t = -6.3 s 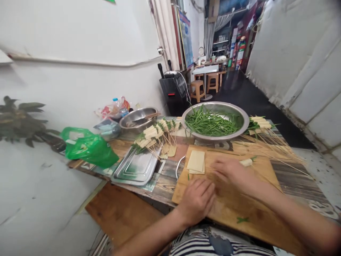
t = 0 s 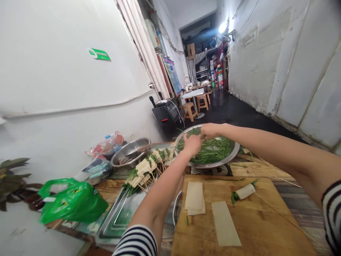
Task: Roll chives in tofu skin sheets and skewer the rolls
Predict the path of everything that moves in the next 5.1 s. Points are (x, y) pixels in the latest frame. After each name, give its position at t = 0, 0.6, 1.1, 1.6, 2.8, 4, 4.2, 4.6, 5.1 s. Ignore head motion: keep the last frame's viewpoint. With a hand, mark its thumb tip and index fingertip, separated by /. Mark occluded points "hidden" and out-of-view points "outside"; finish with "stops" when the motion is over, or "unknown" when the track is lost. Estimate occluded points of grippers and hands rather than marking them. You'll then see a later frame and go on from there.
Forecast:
small bunch of green chives: hidden hidden (204, 128) (206, 128) (203, 132) (197, 139) (199, 137) (206, 146) (201, 216)
right hand: (206, 138)/(206, 138) (207, 137)/(206, 138) (200, 126)/(201, 128) (203, 132)/(206, 130) (206, 124)/(209, 123) (202, 131)/(202, 132) (202, 146)/(197, 147) (211, 154)/(205, 139) (219, 206)/(215, 198)

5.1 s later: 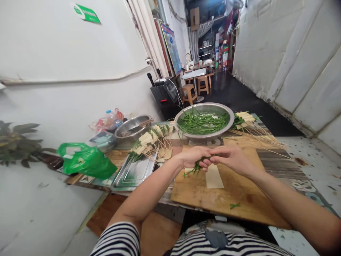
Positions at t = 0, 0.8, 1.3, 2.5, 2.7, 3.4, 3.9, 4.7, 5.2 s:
pale tofu skin sheet: (214, 177) (212, 172) (212, 173) (211, 171) (211, 173) (211, 171) stops
small bunch of green chives: (196, 167) (213, 179) (214, 180) (214, 178) (214, 179) hidden hidden hidden hidden
left hand: (216, 160)/(214, 160) (210, 181)/(214, 181) (215, 192)/(214, 182) (213, 182)/(214, 180) (214, 181)/(215, 181) (214, 179)/(214, 180) (212, 182)/(213, 180) (209, 177)/(210, 178) unknown
right hand: (211, 160)/(208, 157) (220, 180)/(216, 182) (219, 190)/(215, 183) (218, 177)/(217, 182) unknown

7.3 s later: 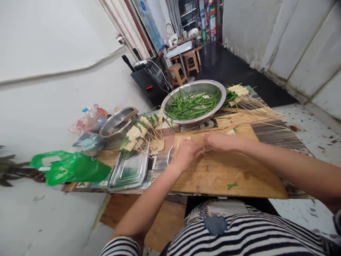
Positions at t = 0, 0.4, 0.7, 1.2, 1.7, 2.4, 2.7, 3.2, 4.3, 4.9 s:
pale tofu skin sheet: (205, 149) (205, 148) (206, 147) (208, 145) (207, 145) (207, 144) (208, 145) (207, 144) hidden (231, 132)
small bunch of green chives: hidden (212, 146) (213, 145) (215, 143) (215, 142) (215, 142) (215, 142) (214, 141) hidden (223, 139)
tofu skin chive roll on a bamboo skewer: (231, 132) (231, 132) (227, 136) (222, 168) (221, 168) (219, 166) (217, 164) (208, 150) hidden (236, 136)
left hand: (202, 149)/(202, 151) (204, 151)/(203, 151) (204, 151)/(203, 151) (205, 150)/(203, 151) (204, 148)/(202, 152) (203, 148)/(201, 153) (203, 147)/(202, 153) (204, 147)/(202, 155) (234, 152)/(225, 141) (181, 163)/(184, 155)
right hand: (202, 144)/(208, 146) (241, 145)/(243, 147) (243, 142)/(243, 146) (250, 180)/(241, 176) (239, 178)/(234, 175) (236, 176)/(233, 175) (233, 172)/(230, 174) (221, 155)/(221, 161) unknown

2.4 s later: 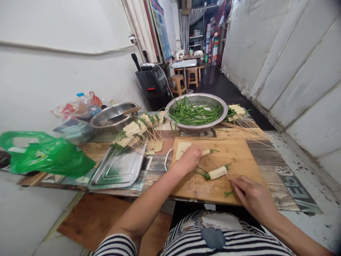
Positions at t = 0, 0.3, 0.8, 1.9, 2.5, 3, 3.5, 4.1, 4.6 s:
pale tofu skin sheet: (205, 152) (205, 153) (204, 152) hidden (230, 143) stops
small bunch of green chives: (212, 151) (212, 151) (212, 150) hidden (223, 149) stops
tofu skin chive roll on a bamboo skewer: (217, 173) (216, 171) (206, 157) hidden (234, 147) stops
left hand: (203, 154)/(200, 159) (203, 154)/(200, 160) (205, 154)/(201, 161) (234, 161)/(225, 150) (181, 166)/(186, 158) (181, 168)/(186, 159) (182, 165)/(191, 154) (196, 106)/(197, 105) (197, 104)/(197, 109)
right hand: (234, 183)/(229, 183) (231, 180)/(227, 182) (220, 162)/(219, 169) unknown

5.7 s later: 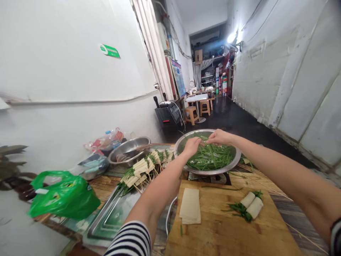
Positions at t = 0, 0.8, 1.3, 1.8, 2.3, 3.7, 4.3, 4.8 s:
small bunch of green chives: (204, 142) (210, 144) (213, 143) (214, 137) (211, 137) (208, 132) (207, 141) (207, 147)
left hand: (201, 139)/(204, 143) (211, 140)/(211, 147) (216, 140)/(212, 147) (211, 136)/(212, 142) (211, 134)/(211, 141) (206, 131)/(209, 136) (213, 138)/(210, 145) (213, 144)/(214, 149)
right hand: (203, 142)/(212, 145) (210, 148)/(214, 149) (221, 142)/(214, 141) (220, 131)/(220, 134) (213, 135)/(213, 138) (207, 139)/(206, 139) (208, 143)/(205, 139) (207, 145)/(207, 144)

